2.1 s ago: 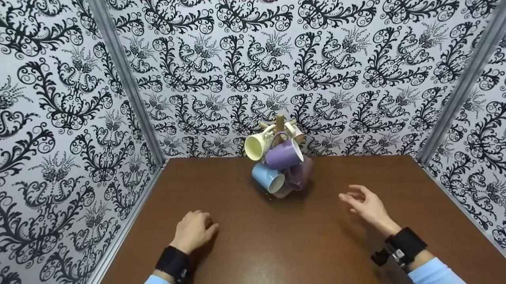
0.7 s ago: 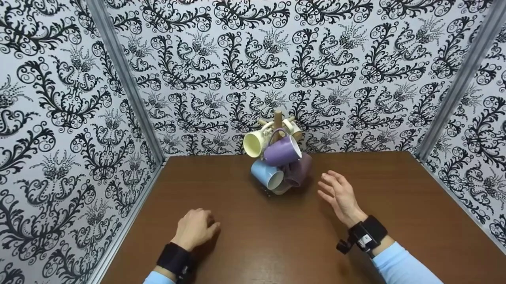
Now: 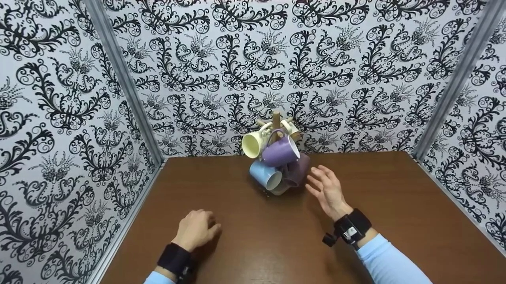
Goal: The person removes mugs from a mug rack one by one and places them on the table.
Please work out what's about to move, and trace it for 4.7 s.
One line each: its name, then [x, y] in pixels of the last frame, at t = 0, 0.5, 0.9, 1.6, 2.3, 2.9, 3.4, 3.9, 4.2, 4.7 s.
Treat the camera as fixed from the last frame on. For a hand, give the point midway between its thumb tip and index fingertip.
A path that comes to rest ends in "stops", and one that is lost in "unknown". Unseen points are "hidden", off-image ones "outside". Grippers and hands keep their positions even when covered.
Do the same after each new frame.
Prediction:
purple mug with white interior: [280, 151] [280, 151] [280, 151] [280, 151] [279, 152] [289, 151] [291, 149] stops
right hand: [317, 170] [311, 164] [305, 159] [297, 151] [286, 152] [293, 140] stops

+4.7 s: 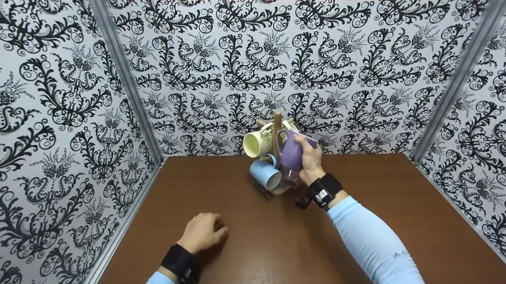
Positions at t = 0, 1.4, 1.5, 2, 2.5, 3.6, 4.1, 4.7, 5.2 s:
purple mug with white interior: [296, 150] [291, 167] [289, 168] [287, 174] [286, 183] [280, 204] [275, 210] [273, 213] [272, 216]
left hand: [225, 230] [236, 221] [236, 220] [239, 215] [243, 214] [256, 197] [257, 198] [259, 208] [254, 217]
right hand: [297, 139] [290, 155] [288, 157] [286, 164] [284, 175] [277, 198] [270, 206] [269, 208] [267, 212]

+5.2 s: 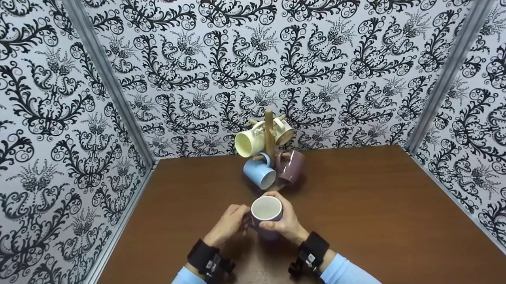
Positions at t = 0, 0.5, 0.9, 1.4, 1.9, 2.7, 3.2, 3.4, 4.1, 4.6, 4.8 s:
purple mug with white interior: [267, 217] [264, 218] [261, 218] [253, 210] [252, 208] [233, 206] [219, 207] [212, 208] [190, 210] [176, 214] [172, 216]
left hand: [249, 219] [245, 220] [243, 219] [236, 214] [237, 213] [216, 216] [204, 219] [198, 221] [177, 226] [163, 231] [161, 231]
right hand: [262, 213] [259, 216] [257, 215] [261, 208] [264, 210] [275, 218] [281, 221] [283, 221] stops

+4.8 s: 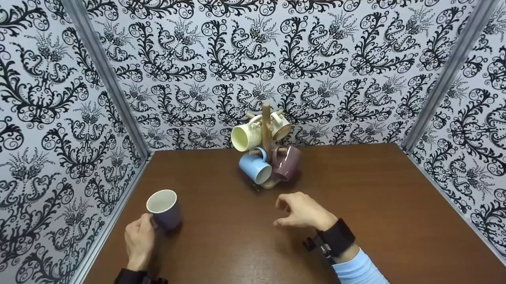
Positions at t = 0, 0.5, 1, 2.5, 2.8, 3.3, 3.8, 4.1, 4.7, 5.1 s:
purple mug with white interior: [164, 209] [153, 211] [147, 213] stops
left hand: [154, 224] [141, 228] [136, 230] [136, 227] [136, 222] [143, 207] [167, 194] [184, 192] [217, 184] [233, 182]
right hand: [279, 219] [279, 220] [279, 221] [280, 218] [279, 217] [279, 206] [285, 196] [288, 192] [293, 188] [296, 185]

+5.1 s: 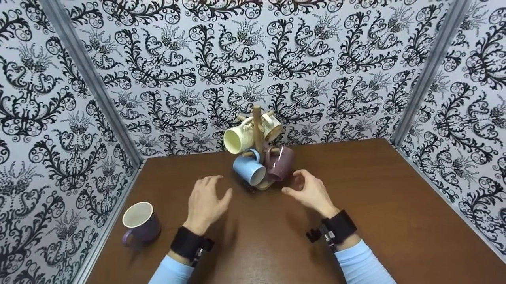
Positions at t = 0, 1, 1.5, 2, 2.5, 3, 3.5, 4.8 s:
left hand: [228, 185] [248, 196] [253, 201] [255, 205] stops
right hand: [290, 185] [297, 165] [289, 162] [283, 161] [280, 160] [282, 154] [282, 156] [290, 156]

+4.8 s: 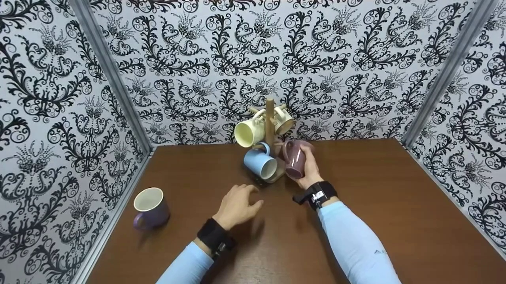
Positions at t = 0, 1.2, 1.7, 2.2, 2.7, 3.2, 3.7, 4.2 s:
dark mauve mug: [297, 159] [300, 164] [298, 169] [297, 171] [294, 173] [292, 176] [288, 178] [286, 178]
left hand: [261, 199] [264, 194] [267, 192] [271, 188] [272, 182] stops
right hand: [300, 151] [300, 157] [299, 160] [295, 163] [293, 167] [290, 171] [287, 173] [284, 175]

